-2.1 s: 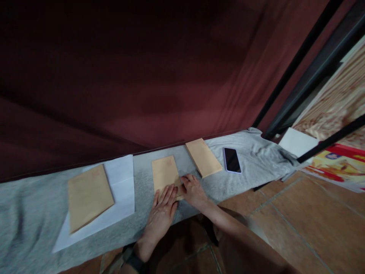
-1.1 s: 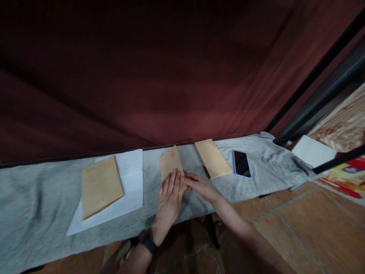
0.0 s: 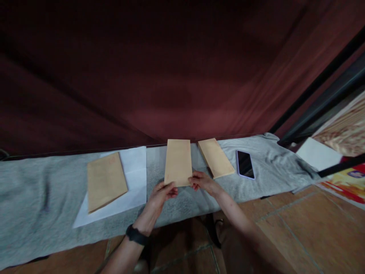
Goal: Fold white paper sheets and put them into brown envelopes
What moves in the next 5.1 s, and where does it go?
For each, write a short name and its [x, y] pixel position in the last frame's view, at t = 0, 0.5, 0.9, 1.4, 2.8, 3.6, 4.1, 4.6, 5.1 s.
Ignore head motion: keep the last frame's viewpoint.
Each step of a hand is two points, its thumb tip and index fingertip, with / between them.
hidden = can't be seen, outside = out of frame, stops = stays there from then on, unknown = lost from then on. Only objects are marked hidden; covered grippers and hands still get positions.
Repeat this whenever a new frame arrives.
brown envelope: [179, 162] [177, 162] [181, 157] [212, 149] [216, 156] stops
left hand: [177, 183]/[175, 185] [178, 181]/[175, 179] [189, 180]/[184, 177] [215, 167]/[208, 163] [213, 171]/[209, 164] [216, 177]/[215, 173] [216, 170]/[212, 162] unknown
right hand: [187, 181]/[190, 182] [189, 179]/[191, 180] [202, 170]/[199, 172] [228, 164]/[224, 162] [233, 167]/[231, 168] [231, 164]/[229, 164] [232, 163]/[231, 161] [225, 160]/[223, 157] [226, 160]/[227, 154]

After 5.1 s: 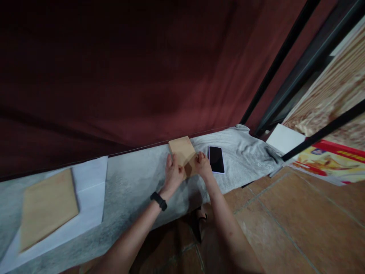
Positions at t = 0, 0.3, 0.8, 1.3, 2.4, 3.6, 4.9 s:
white paper sheet: [87, 198] [87, 198] [87, 198] [81, 196] [64, 197] [147, 187] [141, 202]
left hand: [181, 168]/[176, 154] [169, 205]/[180, 191] [138, 199]/[135, 184] [109, 203]/[97, 196] [67, 199]/[67, 209] [127, 201]/[126, 188] [131, 197]/[129, 186]
right hand: [197, 159]/[199, 153] [179, 168]/[174, 162] [157, 188]/[153, 180] [156, 186]/[152, 179] [155, 187]/[152, 180] [163, 178]/[162, 171] [159, 183]/[160, 182]

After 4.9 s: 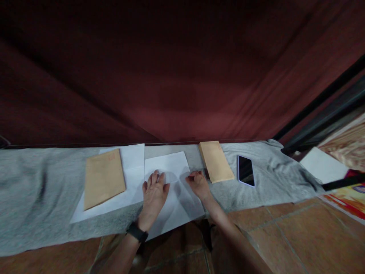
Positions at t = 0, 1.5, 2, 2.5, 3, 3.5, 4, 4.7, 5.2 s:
white paper sheet: [173, 192] [176, 184] [176, 183] [176, 180] [177, 182] stops
left hand: [165, 184]/[164, 175] [175, 178]/[177, 167] [164, 175]/[160, 165] [179, 202]/[183, 187] [165, 194]/[160, 181] [187, 165]/[185, 156] [167, 166]/[161, 158] [174, 181]/[169, 169] [172, 223]/[181, 198]
right hand: [188, 179]/[189, 178] [177, 177]/[176, 167] [187, 171]/[190, 161] [173, 189]/[171, 179] [185, 186]/[188, 173] [186, 185]/[188, 172] [190, 177]/[192, 167] [184, 165]/[188, 157] [186, 180]/[185, 170]

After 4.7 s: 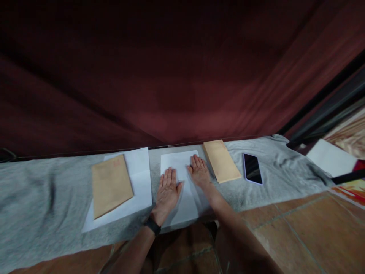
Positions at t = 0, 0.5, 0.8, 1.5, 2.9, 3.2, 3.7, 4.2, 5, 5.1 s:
left hand: [180, 183]/[174, 171] [182, 226]/[189, 200] [174, 221]/[186, 203] [168, 209]/[170, 205] [159, 190]/[158, 192] [159, 188]/[157, 190] [160, 186]/[157, 188] [161, 185]/[157, 185] [169, 183]/[167, 178] [178, 184]/[177, 174]
right hand: [189, 167]/[192, 157] [192, 182]/[191, 171] [198, 184]/[193, 174] [207, 196]/[214, 203] [202, 178]/[204, 186] [202, 178]/[203, 182] [201, 177]/[204, 178] [200, 176]/[200, 172] [185, 188]/[183, 176] [185, 188]/[183, 176]

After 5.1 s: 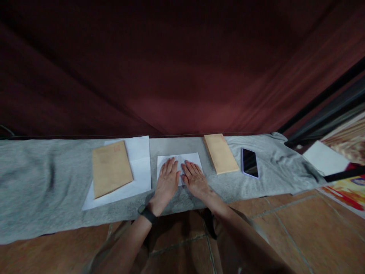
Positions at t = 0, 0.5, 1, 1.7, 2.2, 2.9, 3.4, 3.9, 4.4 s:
right hand: [184, 176]/[183, 166] [189, 171]/[188, 162] [189, 167]/[188, 158] [181, 166]/[180, 158] [186, 166]/[187, 156] [192, 167]/[195, 157] [184, 173]/[183, 162] [190, 170]/[192, 159] [192, 170]/[194, 158]

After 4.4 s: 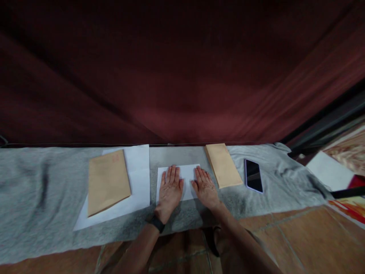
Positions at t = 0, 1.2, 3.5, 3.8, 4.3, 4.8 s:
white paper sheet: [180, 183] [180, 183] [185, 181] [185, 188] stops
left hand: [181, 181]/[178, 169] [174, 183]/[170, 171] [172, 189]/[169, 173] [174, 192]/[169, 175] [173, 183]/[173, 175] [190, 179]/[187, 167]
right hand: [194, 182]/[196, 170] [193, 180]/[196, 168] [202, 179]/[201, 178] [200, 183]/[200, 174] [186, 191]/[186, 177] [191, 186]/[189, 174]

